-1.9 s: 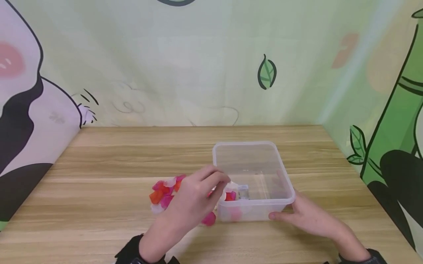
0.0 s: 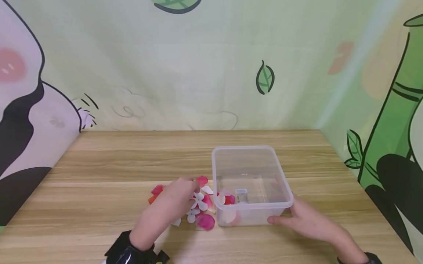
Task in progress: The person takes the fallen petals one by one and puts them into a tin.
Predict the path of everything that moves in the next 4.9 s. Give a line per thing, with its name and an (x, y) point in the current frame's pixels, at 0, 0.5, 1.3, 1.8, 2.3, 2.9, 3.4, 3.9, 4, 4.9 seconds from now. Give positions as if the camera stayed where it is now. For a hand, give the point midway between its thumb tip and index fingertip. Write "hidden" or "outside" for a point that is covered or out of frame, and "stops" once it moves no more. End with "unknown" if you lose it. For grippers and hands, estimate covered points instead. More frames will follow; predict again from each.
large white four-lobed petal: (200, 200) (202, 204) (201, 205) (201, 204) (200, 195) (204, 176) (211, 169) (228, 180) (230, 181) (229, 208)
left hand: (195, 194) (199, 199) (196, 199) (198, 198) (196, 188) (200, 175) (207, 171) (221, 179) (223, 180) (205, 181)

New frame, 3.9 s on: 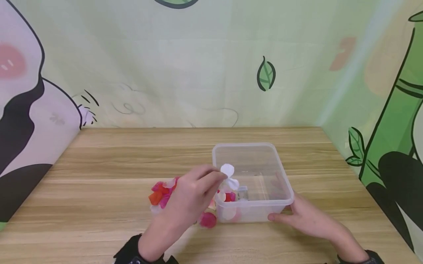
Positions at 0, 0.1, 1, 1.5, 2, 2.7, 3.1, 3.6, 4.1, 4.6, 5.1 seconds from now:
large white four-lobed petal: (228, 177) (230, 178) (228, 205) stops
small white four-lobed petal: (193, 213) (193, 213) (193, 213) (193, 213) (194, 214) (197, 204) (199, 198) (208, 184) (217, 170) (222, 192) (227, 213)
left hand: (221, 176) (222, 177) (205, 179) (194, 208) (195, 212) (194, 204) (194, 195) (201, 178) (208, 172) (225, 180) (223, 178)

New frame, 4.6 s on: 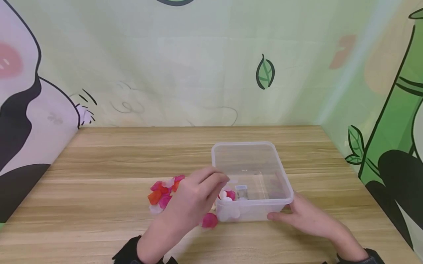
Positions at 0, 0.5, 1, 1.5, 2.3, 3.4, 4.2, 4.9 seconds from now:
small white four-lobed petal: (221, 190) (226, 212) stops
round magenta petal: (210, 220) (210, 220) (210, 220) (210, 220) (210, 220) (210, 218) (204, 200) (204, 180)
left hand: (224, 179) (222, 178) (207, 174) (202, 193) (206, 217) (204, 213) (199, 200) (200, 181)

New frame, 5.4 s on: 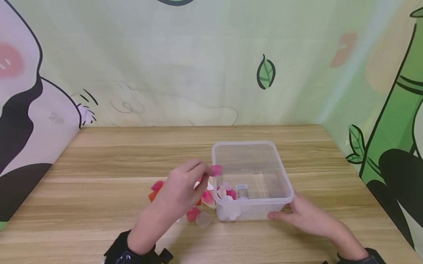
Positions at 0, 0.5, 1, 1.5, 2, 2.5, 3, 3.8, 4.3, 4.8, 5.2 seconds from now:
round magenta petal: (215, 171) (228, 189) (228, 214) stops
translucent pale pink petal: (204, 219) (204, 219) (204, 219) (204, 219) (204, 219) (204, 220) (204, 219) (201, 215) (199, 204) (202, 188) (203, 173)
left hand: (208, 173) (221, 184) (220, 181) (204, 179) (198, 202) (204, 208) (204, 209) (202, 202) (202, 195) (202, 179) (201, 167)

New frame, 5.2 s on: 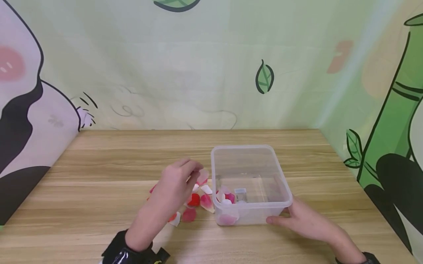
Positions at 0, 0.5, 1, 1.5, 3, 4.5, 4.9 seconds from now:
translucent pale pink petal: (202, 176) (217, 175) (225, 190) stops
pink and cream petal: (206, 202) (206, 202) (206, 202) (206, 202) (205, 205) (198, 183) (198, 171)
left hand: (200, 170) (210, 171) (220, 178) (215, 176) (206, 199) (195, 178) (194, 167)

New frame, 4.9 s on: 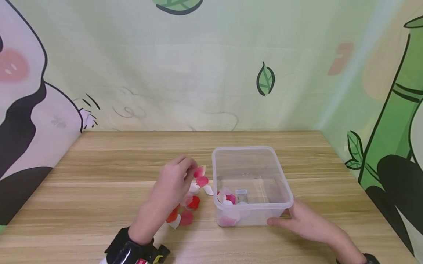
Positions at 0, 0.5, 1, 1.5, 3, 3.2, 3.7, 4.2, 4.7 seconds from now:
pink and cream petal: (199, 172) (210, 169) (226, 179) (234, 216) stops
left hand: (195, 168) (205, 166) (218, 174) (223, 178) (190, 188) (190, 194) (188, 212) stops

